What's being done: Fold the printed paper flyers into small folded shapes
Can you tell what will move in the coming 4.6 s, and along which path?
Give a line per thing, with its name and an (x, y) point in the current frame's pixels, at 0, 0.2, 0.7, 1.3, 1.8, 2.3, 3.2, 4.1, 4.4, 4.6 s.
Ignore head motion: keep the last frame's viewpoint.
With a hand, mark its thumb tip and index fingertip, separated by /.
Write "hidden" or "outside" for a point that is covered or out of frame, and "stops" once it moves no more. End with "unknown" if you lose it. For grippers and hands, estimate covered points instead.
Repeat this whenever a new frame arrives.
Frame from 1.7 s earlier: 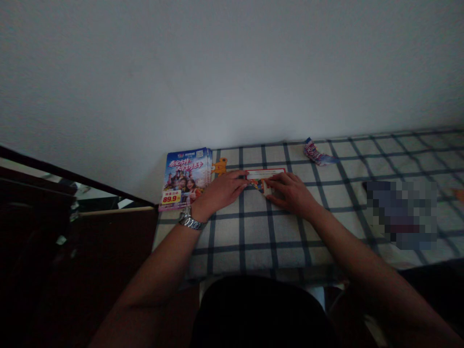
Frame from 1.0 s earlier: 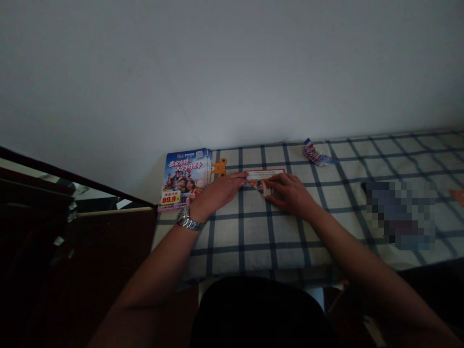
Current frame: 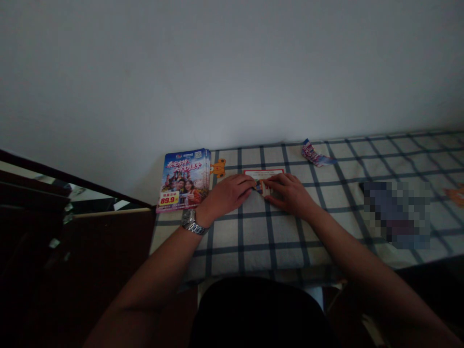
folded printed paper flyer: (263, 180) (264, 180) (264, 179) (263, 181) (263, 180) (262, 179) (263, 184) (259, 186) stops
left hand: (252, 192)/(257, 186) (256, 198)/(265, 193) (256, 200)/(268, 192) (255, 200)/(267, 193) (255, 200)/(265, 189) (256, 197)/(263, 186) (255, 195)/(259, 182) stops
right hand: (267, 197)/(262, 183) (267, 197)/(263, 183) (268, 193)/(263, 183) (273, 189)/(267, 188) (273, 190)/(266, 189) (272, 190)/(265, 185) (271, 190)/(264, 187) (269, 195)/(261, 191) stops

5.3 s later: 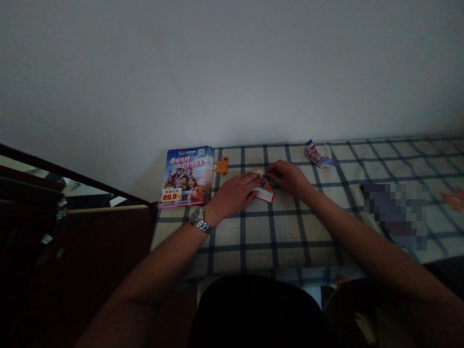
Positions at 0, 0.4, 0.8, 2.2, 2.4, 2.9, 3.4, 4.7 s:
right hand: (270, 174)/(268, 175) (264, 169)/(262, 170) (264, 171)/(263, 171) (275, 187)/(267, 183) (272, 191)/(264, 187) (270, 198)/(263, 189) (271, 199)/(263, 191) (269, 188)/(267, 185)

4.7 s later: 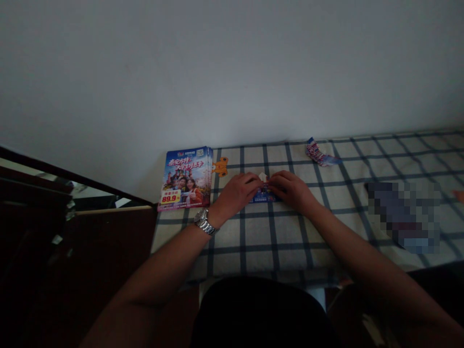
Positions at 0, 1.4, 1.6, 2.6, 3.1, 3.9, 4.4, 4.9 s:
left hand: (259, 189)/(264, 186) (264, 197)/(266, 187) (261, 194)/(264, 187) (261, 196)/(263, 191) (261, 199)/(264, 193) stops

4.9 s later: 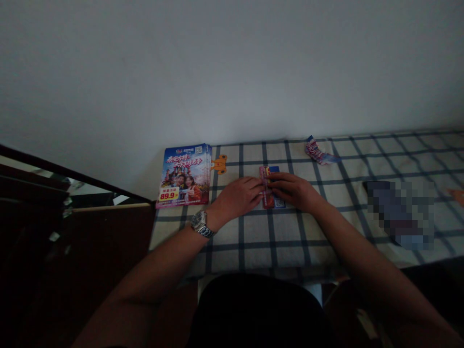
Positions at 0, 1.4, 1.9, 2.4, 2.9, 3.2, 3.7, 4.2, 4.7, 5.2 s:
right hand: (274, 192)/(267, 188) (275, 188)/(271, 187) (272, 183)/(272, 183) (272, 177)/(271, 179) (270, 166)/(270, 169) (270, 165)/(269, 167) (275, 178)/(273, 178) (275, 182)/(274, 182) (273, 186)/(273, 185) (274, 195)/(272, 190)

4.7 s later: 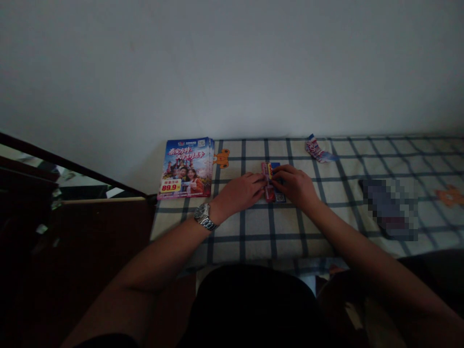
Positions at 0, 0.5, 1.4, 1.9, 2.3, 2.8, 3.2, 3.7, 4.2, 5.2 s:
right hand: (273, 182)/(273, 180) (274, 190)/(272, 186) (275, 201)/(272, 187) (274, 198)/(269, 182) (272, 198)/(268, 183) (272, 199)/(268, 183) (271, 200)/(268, 183) (272, 198)/(268, 182) (272, 194)/(269, 174) (272, 184)/(266, 169)

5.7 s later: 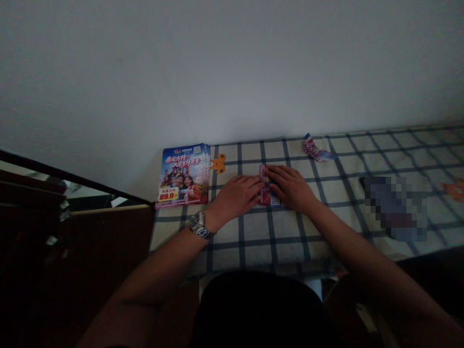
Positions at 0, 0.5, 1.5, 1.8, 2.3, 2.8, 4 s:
folded printed paper flyer: (266, 186) (262, 180) (261, 181) (261, 180) (262, 179) (264, 176) (259, 182)
left hand: (261, 196)/(266, 185) (259, 193)/(259, 177) (258, 195)/(259, 182) (254, 196)/(256, 182) (252, 189)/(256, 182) (251, 180)/(253, 175) (248, 179)/(250, 174)
right hand: (271, 186)/(264, 171) (272, 186)/(267, 177) (275, 185)/(270, 180) (276, 185)/(271, 180) (277, 185)/(273, 182) (282, 179)/(281, 178) (272, 189)/(266, 187)

